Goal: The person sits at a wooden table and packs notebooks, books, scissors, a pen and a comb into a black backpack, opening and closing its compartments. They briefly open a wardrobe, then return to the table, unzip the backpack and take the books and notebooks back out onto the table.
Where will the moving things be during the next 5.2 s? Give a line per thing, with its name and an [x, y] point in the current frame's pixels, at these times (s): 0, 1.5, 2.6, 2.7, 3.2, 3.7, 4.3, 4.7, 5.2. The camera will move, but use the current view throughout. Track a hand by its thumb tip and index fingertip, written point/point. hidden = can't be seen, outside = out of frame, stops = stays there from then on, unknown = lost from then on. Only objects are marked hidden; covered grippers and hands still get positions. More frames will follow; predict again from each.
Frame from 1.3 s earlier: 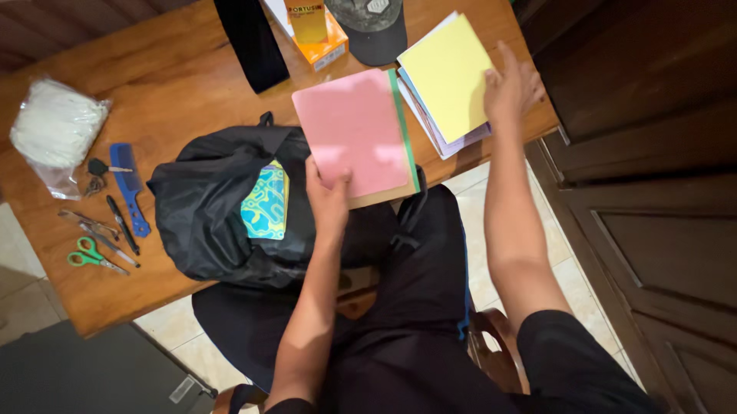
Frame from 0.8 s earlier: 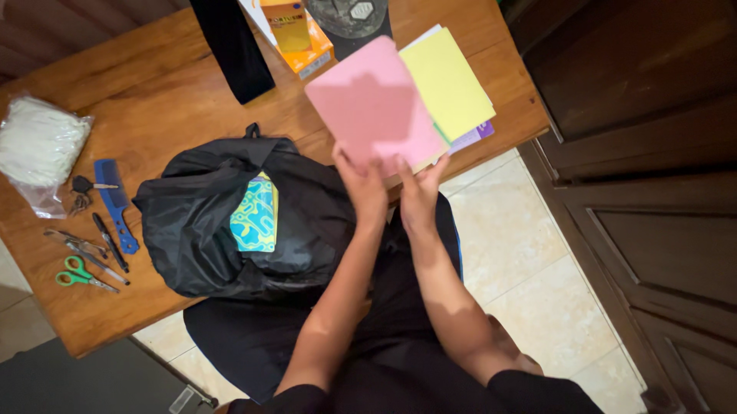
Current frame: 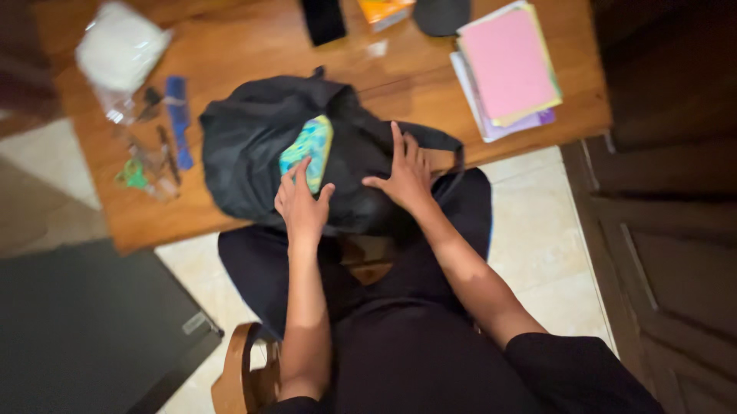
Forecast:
black backpack: [309, 155] [310, 138] [325, 136] [325, 136] [325, 136] [325, 136] [325, 136] [327, 143] [318, 167]
notebook bundle with turquoise patterned cover: [307, 152] [296, 140] [337, 123] [325, 112] [466, 73] [515, 60] stops
yellow notebook: hidden hidden hidden hidden [316, 131] [316, 131] [314, 125] [305, 125] [295, 164]
left hand: [333, 188]/[306, 156] [292, 179]/[252, 149] [320, 147]/[306, 117] [312, 141]/[293, 108] [400, 148]/[391, 117] [419, 168]/[405, 120] [334, 160]/[311, 137] [295, 152]/[289, 153] [269, 193]/[274, 185]
right hand: [375, 173]/[399, 127] [300, 158]/[307, 152] [382, 127]/[391, 99] [367, 150]/[371, 124] [487, 110]/[491, 90] [526, 84]/[558, 40] [366, 136]/[367, 109] [355, 164]/[358, 134] [346, 151]/[345, 133]

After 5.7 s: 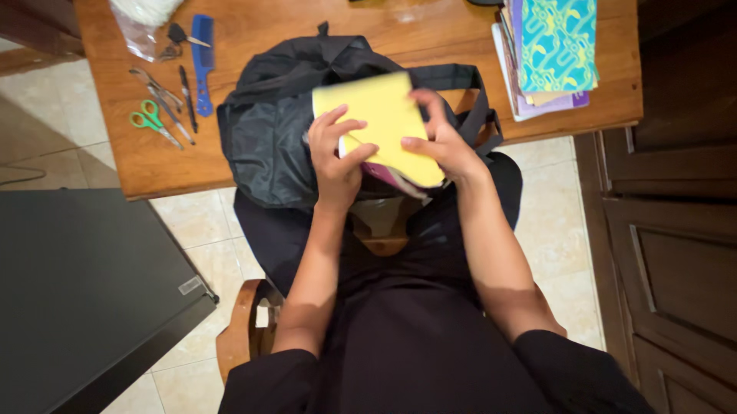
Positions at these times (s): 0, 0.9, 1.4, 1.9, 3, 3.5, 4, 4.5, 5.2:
black backpack: [317, 124] [317, 124] [317, 124] [317, 124] [317, 124] [317, 124] [346, 123] [337, 133] [335, 141]
yellow notebook: [378, 127] [445, 102] [453, 115] [447, 115] [565, 65] stops
magenta printed book: [386, 177] [395, 185] [390, 155] [436, 58] [549, 32] [565, 28] stops
left hand: [365, 145]/[369, 147] [371, 167]/[344, 137] [374, 128]/[350, 92] [417, 71]/[414, 57] [479, 84]/[469, 46] [358, 85]/[346, 57] [295, 125]/[270, 107] [313, 140]/[291, 110] [364, 168]/[348, 140]
right hand: [407, 137]/[410, 99] [476, 119]/[500, 78] [491, 129]/[506, 91] [488, 129]/[501, 102] [563, 80]/[584, 65] [501, 86]/[525, 56] [379, 143]/[384, 105] [409, 70]/[413, 61] [350, 89]/[357, 90]

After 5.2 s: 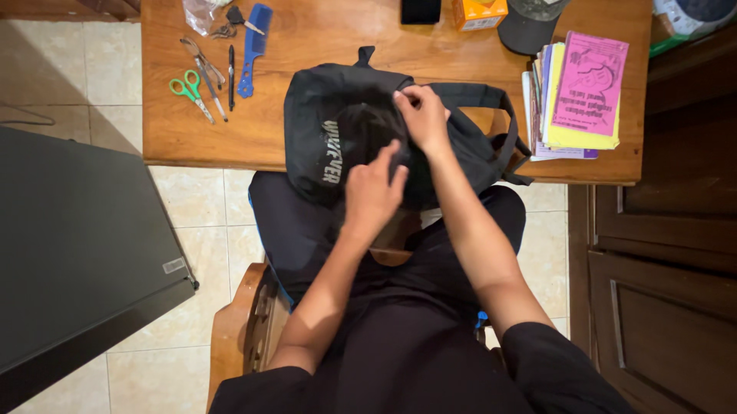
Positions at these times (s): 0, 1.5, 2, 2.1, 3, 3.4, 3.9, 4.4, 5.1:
black backpack: [380, 138] [363, 150] [407, 212] [419, 209] [378, 175] [366, 133] [361, 94] [366, 81] [378, 110]
left hand: [405, 168]/[396, 139] [292, 44]/[282, 40] [417, 86]/[411, 58] [424, 72]/[413, 63] [397, 64]/[408, 64] [456, 102]/[465, 92] [414, 66]/[436, 54] [417, 45]/[417, 47] [337, 115]/[329, 96]
right hand: [397, 96]/[402, 98] [433, 41]/[438, 54] [447, 64]/[448, 69] [464, 65]/[467, 77] [461, 111]/[456, 128] [475, 99]/[463, 112] [452, 98]/[439, 109] [427, 133]/[426, 147] [441, 140]/[450, 116]

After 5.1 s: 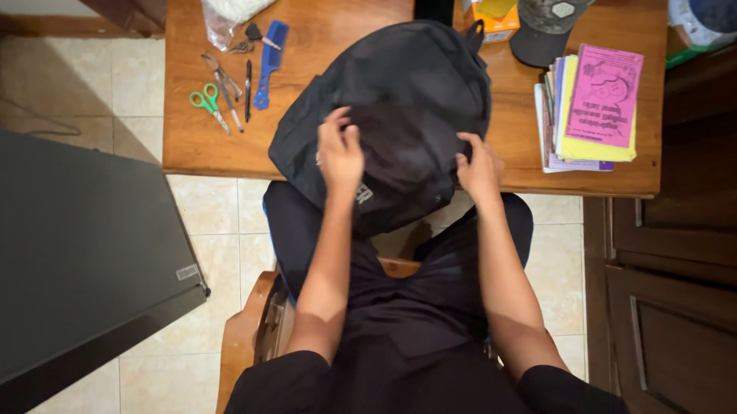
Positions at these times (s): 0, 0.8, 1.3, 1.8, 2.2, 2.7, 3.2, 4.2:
black backpack: [391, 124] [416, 129] [411, 124] [426, 128] [399, 104] [401, 131] [418, 140] [389, 136]
left hand: [351, 128]/[343, 110] [397, 159]/[393, 125] [363, 131]/[367, 117] [382, 106]/[375, 105] [313, 121]/[334, 130] [355, 124]/[365, 141] [398, 142]/[396, 143] [430, 153]/[425, 149]
right hand: [453, 154]/[462, 130] [412, 141]/[416, 132] [378, 115]/[382, 103] [390, 125]/[392, 115] [366, 137]/[358, 121] [399, 161]/[415, 156] [435, 152]/[439, 160] [442, 134]/[437, 143]

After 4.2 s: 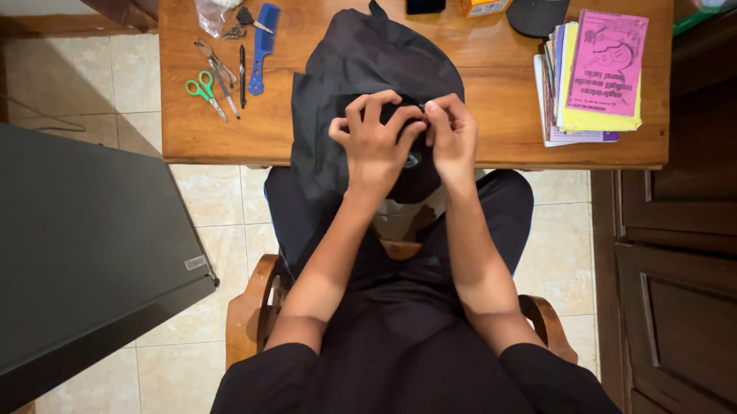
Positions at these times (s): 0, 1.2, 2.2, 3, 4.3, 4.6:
black backpack: [378, 109] [362, 105] [384, 112] [411, 112] stops
keys with black fob: [243, 21] [243, 21] [243, 21] [243, 21] [307, 68] [395, 99]
left hand: [419, 123]/[414, 119] [333, 94]/[335, 96] [338, 126]/[316, 87] [281, 79]/[251, 61] [303, 66]/[298, 47] [390, 111]/[381, 77]
right hand: [432, 105]/[428, 115] [384, 111]/[390, 96] [363, 101]/[357, 76] [326, 57]/[321, 47] [323, 52]/[324, 65] [413, 91]/[403, 104]

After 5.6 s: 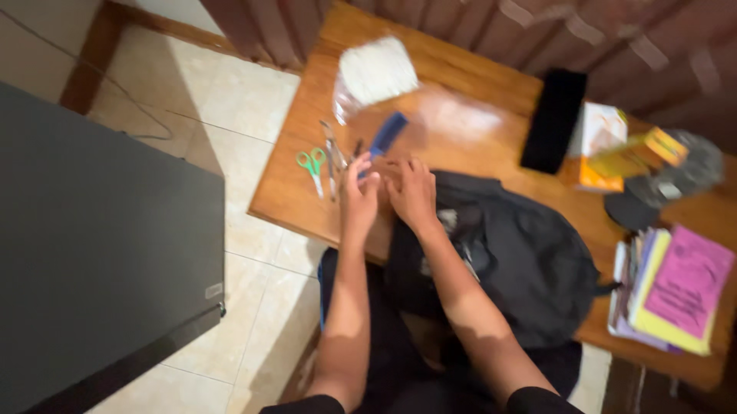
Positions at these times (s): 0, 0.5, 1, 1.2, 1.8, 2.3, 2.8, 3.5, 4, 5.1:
white pouch in clear plastic: [377, 72] [375, 68] [362, 142] [348, 151] [347, 116] [356, 57] [357, 79] [357, 79] hidden hidden
blue comb: [383, 138] [383, 138] [383, 138] [383, 138] [383, 138] [383, 138] [383, 138] [385, 145] [483, 213] [507, 254]
left hand: [375, 175]/[368, 154] [348, 167]/[342, 149] [348, 143]/[341, 125] [329, 152]/[324, 138] [325, 134]/[283, 118] [345, 172]/[328, 155] [374, 203]/[366, 181] [360, 182]/[359, 175] [449, 256]/[448, 249] [460, 279]/[450, 270]
right hand: [389, 184]/[391, 163] [367, 90]/[359, 83] [403, 85]/[395, 91] [411, 111]/[393, 109] [377, 139]/[374, 124] [369, 78]/[381, 65] [413, 203]/[411, 191] [423, 256]/[427, 237] [471, 251]/[476, 234] [514, 258]/[556, 246]

